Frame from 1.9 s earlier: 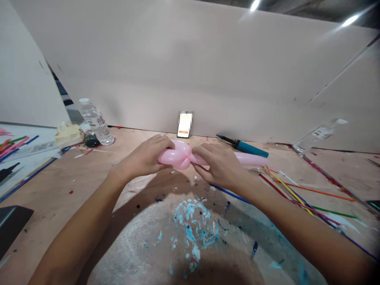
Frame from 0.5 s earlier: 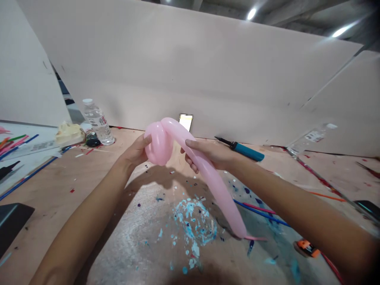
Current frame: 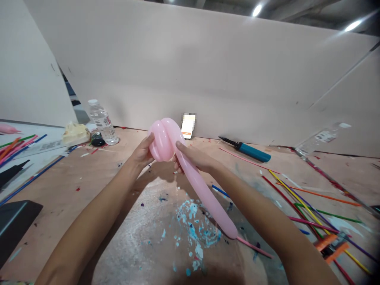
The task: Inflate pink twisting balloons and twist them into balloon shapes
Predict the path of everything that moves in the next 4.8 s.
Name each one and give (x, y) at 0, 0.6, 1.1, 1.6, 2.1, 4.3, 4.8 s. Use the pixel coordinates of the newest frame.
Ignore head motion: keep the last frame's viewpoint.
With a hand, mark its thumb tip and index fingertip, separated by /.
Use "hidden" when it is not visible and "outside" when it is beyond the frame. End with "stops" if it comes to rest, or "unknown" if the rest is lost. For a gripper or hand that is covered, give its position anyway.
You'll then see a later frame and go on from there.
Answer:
long pink twisting balloon: (178, 142) (177, 148) (175, 148) (175, 151) (171, 151) (175, 151) (175, 151)
left hand: (154, 132)/(166, 133) (156, 134)/(165, 133) (154, 133)/(162, 133) (152, 131)/(161, 133) (147, 127)/(160, 130) (151, 130)/(161, 132) (152, 131)/(160, 132)
right hand: (176, 143)/(176, 161) (173, 164)/(170, 171) (180, 173)/(176, 174) (166, 166)/(159, 173) (168, 165)/(170, 174) (161, 166)/(154, 167) unknown

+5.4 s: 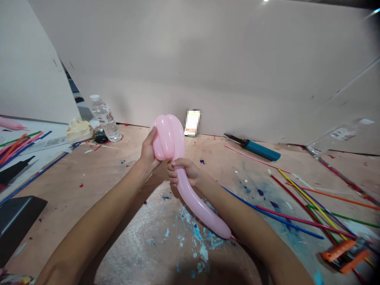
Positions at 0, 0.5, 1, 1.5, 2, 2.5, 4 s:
long pink twisting balloon: (179, 148) (183, 133) (200, 152) (190, 159) (192, 166) (188, 163) (184, 163)
left hand: (154, 126)/(164, 129) (143, 124)/(153, 121) (169, 162)/(171, 146) (184, 167)/(177, 161) (182, 177)/(180, 173) (179, 170)/(174, 165) (182, 171)/(177, 162)
right hand: (164, 163)/(156, 164) (187, 158)/(189, 160) (214, 156)/(214, 150) (203, 159)/(201, 154) (203, 169)/(202, 163) (205, 163)/(202, 158) (218, 159)/(214, 155)

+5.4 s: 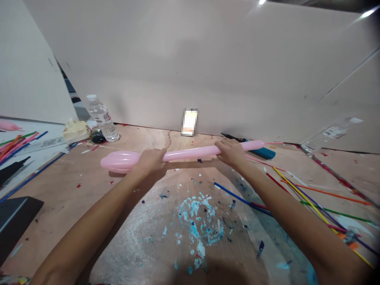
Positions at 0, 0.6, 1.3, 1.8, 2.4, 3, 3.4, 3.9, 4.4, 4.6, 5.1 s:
long pink twisting balloon: (181, 155) (180, 167) (181, 159) (184, 163) (183, 158) (155, 174) (142, 170) (138, 171) (181, 158) (194, 162) (198, 162)
left hand: (170, 164)/(166, 159) (176, 168)/(174, 167) (173, 166)/(166, 163) (185, 172)/(176, 167) (177, 165)/(173, 158) (195, 175)/(190, 170) (189, 172)/(181, 162) (192, 173)/(190, 170) (173, 164)/(168, 159) (188, 166)/(185, 161) (190, 160)/(190, 158)
right hand: (217, 153)/(215, 148) (182, 165)/(182, 164) (196, 161)/(195, 156) (190, 163)/(190, 160) (213, 158)/(212, 154) (202, 165)/(201, 163) (210, 161)/(209, 157) (208, 167)/(206, 163) (222, 164)/(222, 159) (202, 166)/(201, 161) (197, 168)/(195, 164)

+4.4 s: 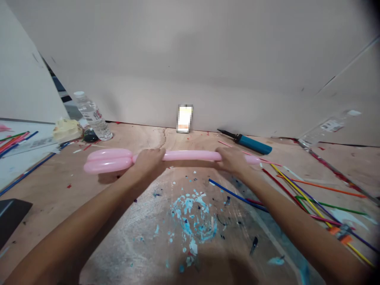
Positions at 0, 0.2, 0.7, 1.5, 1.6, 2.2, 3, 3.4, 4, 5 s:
long pink twisting balloon: (175, 155) (187, 159) (191, 159) (189, 158) (189, 158) (192, 150) (204, 138) (182, 149) (175, 148) (176, 163)
left hand: (166, 161)/(162, 157) (181, 164)/(178, 158) (182, 157)/(183, 155) (187, 161)/(182, 166) (189, 163)/(183, 170) (190, 160)/(185, 159) unknown
right hand: (216, 161)/(217, 155) (196, 163)/(195, 158) (190, 165)/(188, 161) (193, 158)/(192, 156) (193, 156)/(192, 154) (196, 155)/(194, 145) (206, 144)/(212, 140) (182, 157)/(190, 158) (176, 157)/(182, 157) (177, 167)/(176, 151)

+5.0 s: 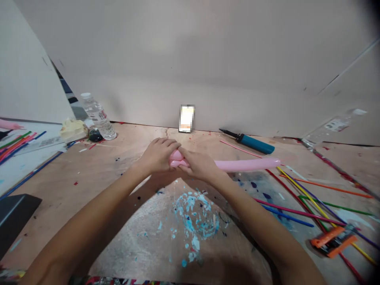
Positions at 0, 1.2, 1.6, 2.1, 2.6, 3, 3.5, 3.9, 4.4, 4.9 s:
long pink twisting balloon: (179, 162) (182, 162) (182, 163) (177, 167) (173, 177) (172, 181) (180, 172) (183, 166) (179, 171) (176, 183)
left hand: (175, 166)/(182, 148) (181, 175)/(179, 154) (183, 172)/(180, 157) (176, 177)/(173, 164) (166, 189)/(175, 180) (156, 187)/(175, 183) (178, 181)/(178, 170) (184, 176)/(184, 160) (179, 181)/(174, 174) (169, 191)/(172, 183)
right hand: (179, 165)/(178, 150) (184, 169)/(181, 150) (186, 168)/(180, 150) (185, 172)/(186, 169) (180, 179)/(181, 174) (184, 174)/(179, 172) (183, 179)/(188, 168) (186, 172)/(187, 157) (187, 178)/(187, 172) (185, 187)/(184, 180)

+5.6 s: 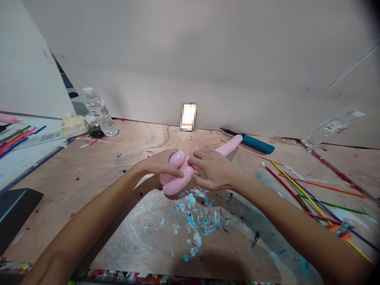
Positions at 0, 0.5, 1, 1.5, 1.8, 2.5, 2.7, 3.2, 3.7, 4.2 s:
long pink twisting balloon: (186, 169) (187, 180) (192, 164) (195, 140) (197, 138) (198, 139) (199, 138) (201, 145) (202, 159) (201, 157)
left hand: (182, 177)/(183, 162) (170, 145)/(168, 140) (169, 148)/(167, 151) (180, 150)/(182, 147) (184, 166)/(186, 158) (176, 166)/(183, 158) (174, 166)/(186, 158) (174, 155)/(181, 151) (183, 159)/(186, 149) (175, 153)/(181, 148)
right hand: (192, 174)/(193, 168) (197, 188)/(203, 184) (202, 159)/(209, 166) (204, 128)/(205, 134) (207, 124)/(209, 130) (211, 124)/(216, 131) (213, 122)/(218, 130) (219, 141)/(220, 151) (216, 168)/(216, 173) (219, 166)/(219, 172)

